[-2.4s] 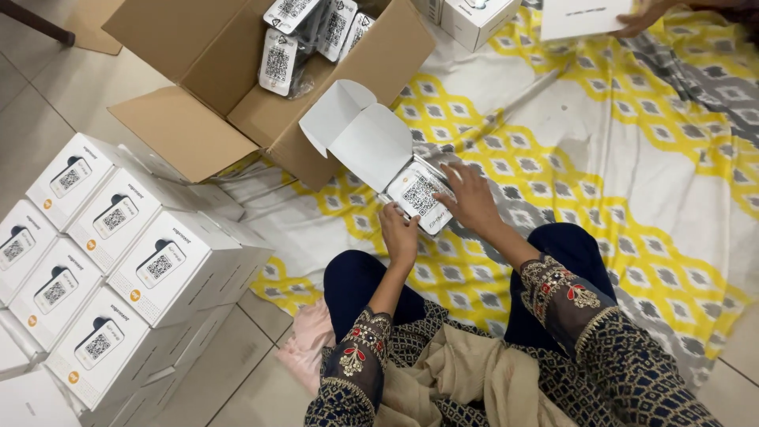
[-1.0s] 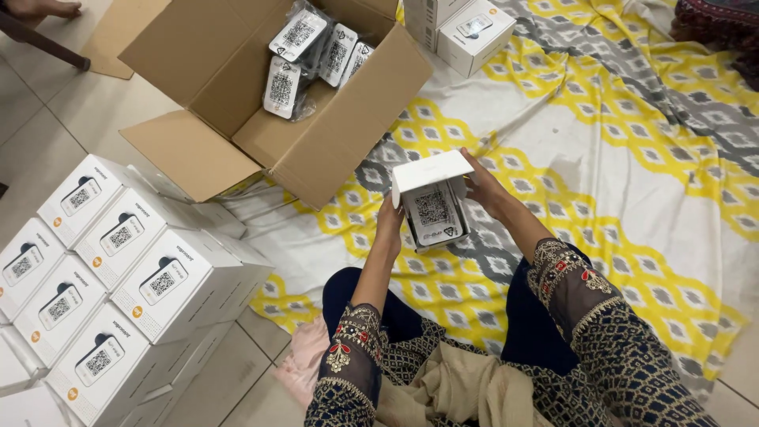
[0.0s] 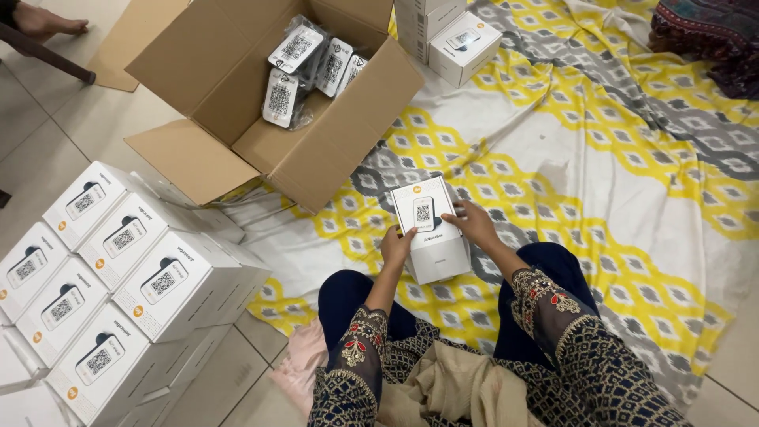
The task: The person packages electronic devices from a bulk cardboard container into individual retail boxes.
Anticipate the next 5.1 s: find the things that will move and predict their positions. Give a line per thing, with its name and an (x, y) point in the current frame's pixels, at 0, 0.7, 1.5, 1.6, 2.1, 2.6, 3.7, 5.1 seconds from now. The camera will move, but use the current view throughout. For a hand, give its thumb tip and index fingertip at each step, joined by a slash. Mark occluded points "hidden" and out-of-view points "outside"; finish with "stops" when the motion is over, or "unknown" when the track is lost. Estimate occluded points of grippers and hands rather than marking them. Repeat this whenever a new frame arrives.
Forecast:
white retail box: (429, 225) (425, 194) (423, 202) (420, 205) (424, 218) (183, 248) (3, 414) hidden
plastic-wrapped QR code device: (296, 49) (296, 49) (296, 49) (296, 49) (296, 49) (296, 49) (296, 49) (315, 21)
left hand: (416, 228)/(404, 227) (393, 174)/(396, 178) (394, 196)/(398, 191) (395, 204)/(395, 204) (397, 207)/(391, 197) (130, 254)/(149, 237) (194, 257)/(169, 238) (327, 61)/(291, 17)
right hand: (441, 219)/(454, 203) (444, 159)/(448, 159) (441, 182)/(449, 183) (437, 197)/(447, 203) (445, 192)/(451, 197) (256, 198)/(248, 198) (210, 249)/(202, 221) (358, 94)/(351, 41)

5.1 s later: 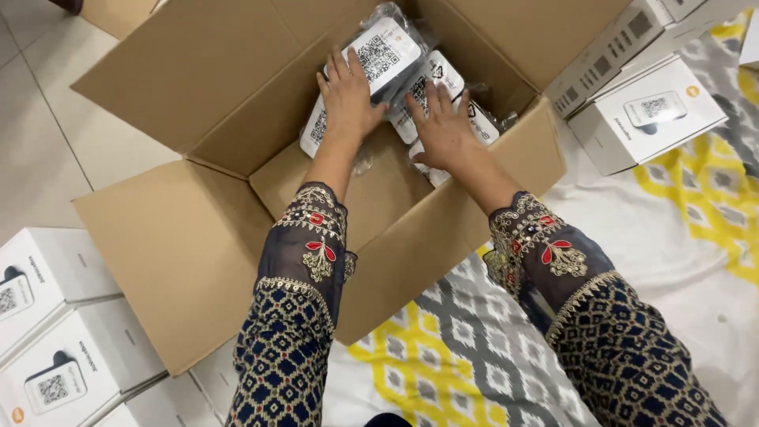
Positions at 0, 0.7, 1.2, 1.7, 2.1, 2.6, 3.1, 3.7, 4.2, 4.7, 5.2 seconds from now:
white retail box: (646, 115) (646, 115) (646, 115) (646, 115) (646, 115) (654, 157) (646, 184) (582, 262) (537, 260) (539, 299) (476, 302)
plastic-wrapped QR code device: (377, 57) (395, 55) (487, 215) (448, 184) stops
left hand: (386, 107)/(346, 50) (422, 78)/(359, 55) (488, 247)/(469, 194) (471, 214)/(448, 171) (524, 205)/(533, 173) (631, 154)/(606, 127) (605, 171)/(582, 152) (515, 237)/(524, 206) (501, 250)/(473, 227) (493, 315)/(480, 244) (449, 305)/(433, 259)
right hand: (420, 157)/(422, 89) (424, 89)/(433, 36) (483, 251)/(487, 231) (448, 209)/(443, 198) (556, 212)/(584, 189) (666, 161)/(700, 168) (682, 198)/(690, 206) (590, 289)/(629, 284) (580, 281)/(576, 259) (553, 306)/(585, 251) (486, 334)/(479, 273)

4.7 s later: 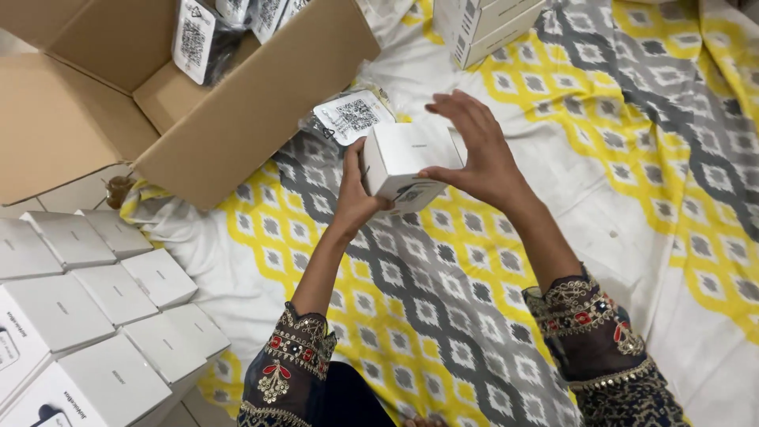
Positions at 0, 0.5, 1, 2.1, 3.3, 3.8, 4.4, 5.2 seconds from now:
white retail box: (409, 164) (366, 181) (369, 193) (358, 198) (300, 195) (315, 196) (313, 177) (342, 160)
plastic-wrapped QR code device: (353, 116) (353, 116) (353, 116) (353, 116) (352, 115) (347, 129) (382, 204) (382, 204)
left hand: (394, 208)/(370, 138) (359, 213)/(332, 164) (363, 212)/(339, 176) (322, 188)/(312, 172) (313, 256)/(292, 214) (336, 204)/(311, 164) (280, 124)/(273, 120) (357, 201)/(323, 139)
right hand: (423, 170)/(438, 103) (373, 215)/(353, 151) (384, 231)/(368, 165) (343, 220)/(340, 220) (360, 104)/(369, 92) (369, 156)/(334, 93) (315, 199)/(304, 175) (368, 177)/(337, 146)

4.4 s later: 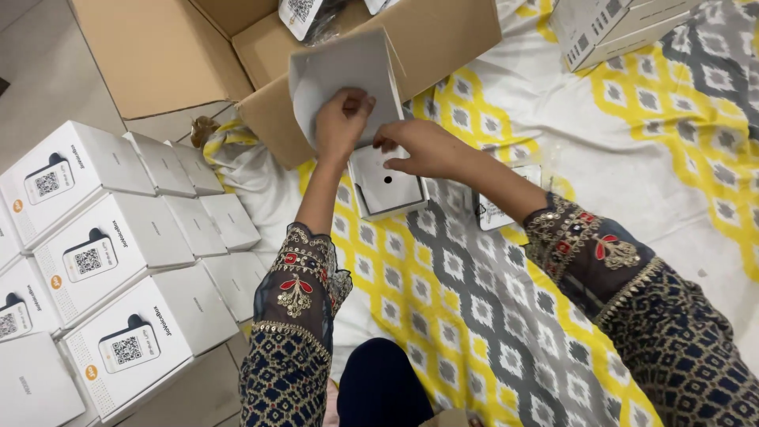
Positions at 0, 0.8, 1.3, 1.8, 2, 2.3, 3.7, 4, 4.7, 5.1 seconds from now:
white retail box: (377, 160) (406, 150) (413, 139) (417, 135) (413, 131) (410, 131) (398, 128) stops
plastic-wrapped QR code device: (508, 199) (508, 199) (508, 199) (529, 167) (547, 149) (473, 140) (424, 148) (432, 159) (435, 160) (428, 153)
left hand: (371, 99)/(364, 95) (424, 190)/(407, 122) (422, 162)/(413, 103) (419, 163)/(408, 105) (421, 164)/(408, 104) (404, 143)/(413, 112) (406, 151)/(388, 118) (414, 146)/(389, 122) (415, 141)/(387, 117) (402, 144)/(400, 123)
right hand: (392, 178)/(384, 152) (438, 169)/(416, 132) (449, 144)/(445, 130) (498, 212)/(482, 127) (504, 197)/(466, 130) (434, 167)/(393, 157) (425, 186)/(409, 112) (432, 183)/(402, 110) (426, 160)/(401, 121) (420, 184)/(408, 126)

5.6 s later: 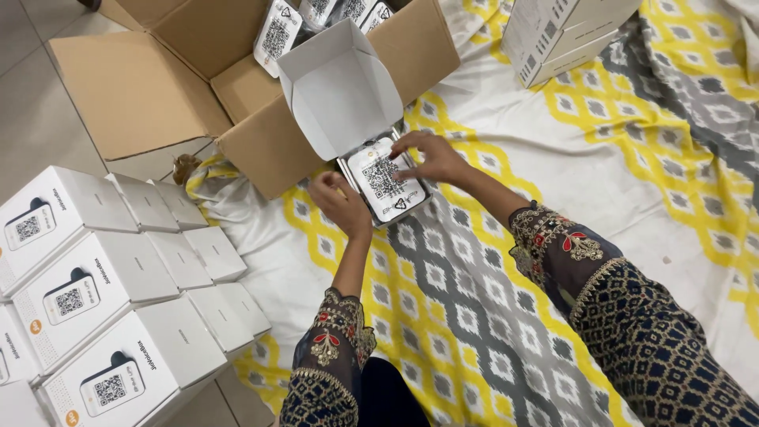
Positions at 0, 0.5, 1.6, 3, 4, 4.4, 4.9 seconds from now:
white retail box: (371, 157) (383, 162) (393, 168) (396, 187) (406, 142) (399, 137) (394, 126)
left hand: (336, 173)/(331, 175) (314, 153)/(328, 141) (350, 168)/(345, 150) (369, 185)/(365, 196) (385, 161)/(386, 161) (355, 126)/(362, 132) (363, 120)/(355, 114)
right hand: (401, 185)/(390, 148) (415, 88)/(402, 100) (403, 100)/(400, 126) (409, 164)/(425, 167) (432, 126)/(447, 129) (419, 92)/(425, 111) (419, 80)/(421, 99)

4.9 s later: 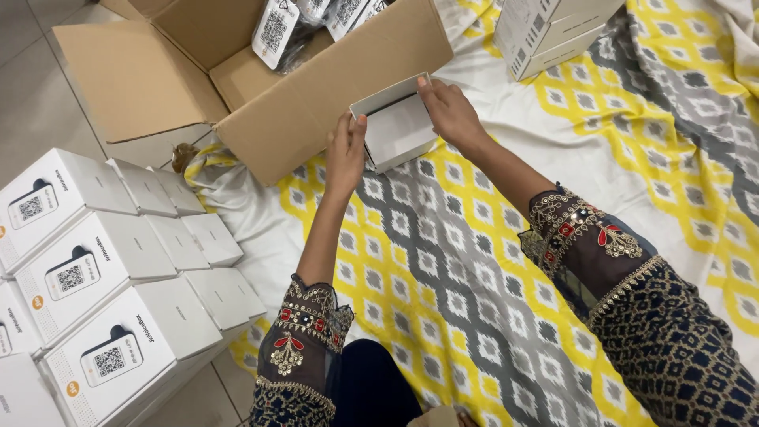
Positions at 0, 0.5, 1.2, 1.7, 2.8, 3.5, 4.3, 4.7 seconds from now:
white retail box: (395, 125) (394, 129) (398, 148) (236, 151) (64, 383) stops
white retail box: hidden hidden hidden outside outside outside (502, 62) (395, 193)
left hand: (363, 118)/(354, 111) (356, 120)/(359, 124) (365, 145)/(365, 140) (209, 129)/(214, 130) (218, 164)/(203, 143) (500, 16)/(482, 12) (449, 53)/(437, 50) (356, 176)/(358, 170)
right hand: (422, 78)/(423, 97) (427, 86)/(421, 95) (416, 132)/(416, 120) (309, 110)/(308, 103) (211, 154)/(206, 153) (518, 17)/outside (474, 131)/(490, 102) (426, 194)/(450, 167)

